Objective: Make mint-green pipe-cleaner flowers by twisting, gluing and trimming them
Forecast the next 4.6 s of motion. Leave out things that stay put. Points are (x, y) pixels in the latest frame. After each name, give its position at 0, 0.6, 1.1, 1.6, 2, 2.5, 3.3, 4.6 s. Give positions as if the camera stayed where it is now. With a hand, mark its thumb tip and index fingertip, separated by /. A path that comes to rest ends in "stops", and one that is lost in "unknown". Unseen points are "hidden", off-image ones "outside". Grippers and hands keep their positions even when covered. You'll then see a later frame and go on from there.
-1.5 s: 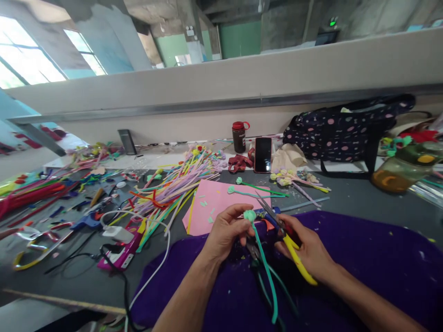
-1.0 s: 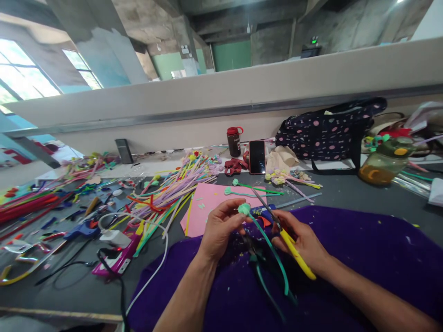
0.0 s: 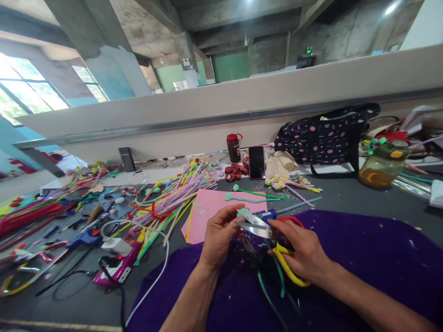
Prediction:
right hand: (275, 250)/(271, 224) (282, 244)/(272, 222) (284, 243)/(272, 221) (285, 241)/(272, 220) (285, 240)/(272, 220) (274, 248)/(269, 223) stops

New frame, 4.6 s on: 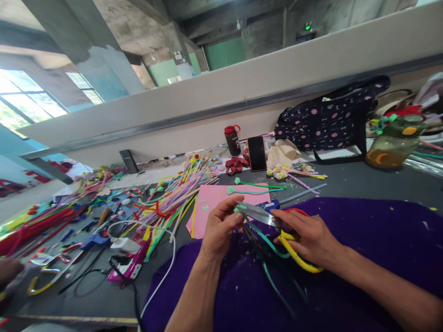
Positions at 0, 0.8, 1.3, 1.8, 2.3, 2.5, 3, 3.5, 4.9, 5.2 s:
mint-green pipe-cleaner flower with stem: (239, 210) (228, 210) (245, 217) (243, 210) (243, 210) (243, 210) (242, 210) stops
scissors with yellow and red handles: (279, 224) (289, 228) (287, 227) (283, 224) stops
left hand: (243, 216)/(242, 199) (225, 215)/(230, 199) (246, 222)/(248, 205) (246, 217)/(246, 204) (248, 218)/(247, 201) (248, 218)/(246, 201) (246, 217)/(245, 200) (246, 217)/(244, 200) (244, 218)/(241, 198) (243, 217)/(240, 198)
right hand: (281, 237)/(272, 213) (282, 238)/(276, 214) (282, 239)/(277, 215) (283, 239)/(276, 212) (282, 235)/(278, 210) (282, 235)/(277, 210) (285, 235)/(275, 213) (288, 232)/(277, 212) stops

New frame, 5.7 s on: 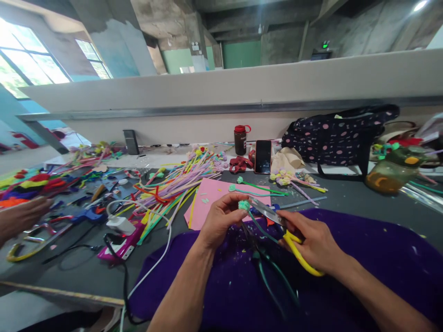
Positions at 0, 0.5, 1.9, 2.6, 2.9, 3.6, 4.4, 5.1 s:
mint-green pipe-cleaner flower with stem: (244, 207) (245, 207) (243, 207) (242, 208) (242, 209) (265, 222) (276, 214) (246, 200)
scissors with yellow and red handles: (285, 228) (284, 226) (289, 228) (287, 228) (287, 229) (288, 221) (288, 217) (296, 216)
left hand: (248, 213)/(248, 200) (249, 215)/(249, 198) (246, 212)/(246, 200) (246, 213)/(248, 201) (246, 214)/(249, 201) (268, 231)/(270, 212) (275, 229)/(273, 208) (249, 204)/(255, 197)
right hand: (284, 239)/(279, 215) (286, 237)/(280, 214) (287, 237)/(282, 213) (287, 237)/(280, 214) (288, 234)/(280, 215) (282, 241)/(275, 218) (276, 233)/(277, 211) (283, 229)/(283, 207)

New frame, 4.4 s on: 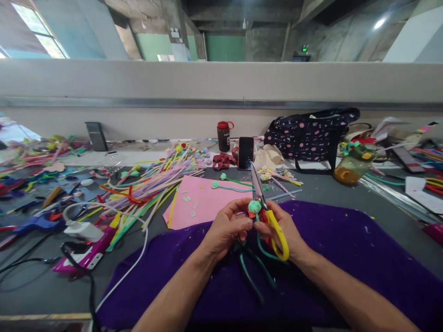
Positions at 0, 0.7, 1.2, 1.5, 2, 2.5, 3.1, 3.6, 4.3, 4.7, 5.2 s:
mint-green pipe-cleaner flower with stem: (255, 208) (226, 197) (226, 201) (224, 203) (221, 203) (221, 200) (220, 198) (223, 199) (224, 201) stops
scissors with yellow and red handles: (266, 210) (274, 210) (268, 218) (267, 219) (266, 225) (264, 225) (260, 225) (261, 226) (261, 223) (261, 225) (262, 227)
left hand: (253, 222)/(252, 203) (228, 200)/(235, 193) (228, 207)/(231, 196) (227, 210)/(229, 196) (221, 206)/(227, 190) (220, 203)/(224, 193) (222, 203)/(221, 189) (225, 204)/(226, 191) (225, 205)/(228, 194) stops
right hand: (254, 227)/(256, 206) (262, 222)/(262, 202) (261, 226)/(258, 207) (263, 228)/(259, 208) (264, 232)/(258, 211) (267, 233)/(258, 211) (270, 234)/(256, 213) (267, 234)/(257, 214) stops

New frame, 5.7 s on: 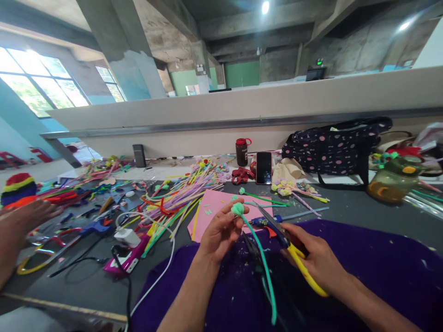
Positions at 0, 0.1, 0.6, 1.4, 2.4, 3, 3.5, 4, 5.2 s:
mint-green pipe-cleaner flower with stem: (238, 210) (237, 209) (240, 220) (244, 219) (245, 222) (238, 215) (243, 217) (244, 221) (244, 222)
scissors with yellow and red handles: (289, 245) (287, 245) (287, 244) (284, 240) (290, 235) (289, 237) (289, 239) (288, 241) (288, 247)
left hand: (236, 216)/(241, 202) (234, 216)/(239, 201) (247, 226)/(244, 209) (251, 226)/(249, 214) (254, 229)/(251, 218) (243, 221)/(244, 205) (249, 225)/(250, 210) (250, 228)/(251, 213) (250, 229)/(251, 215)
right hand: (287, 252)/(280, 229) (286, 254)/(279, 230) (284, 253)/(280, 229) (288, 248)/(281, 227) (297, 240)/(285, 225) (288, 247)/(283, 223) (288, 250)/(283, 226) (288, 253)/(281, 230) (286, 258)/(277, 234)

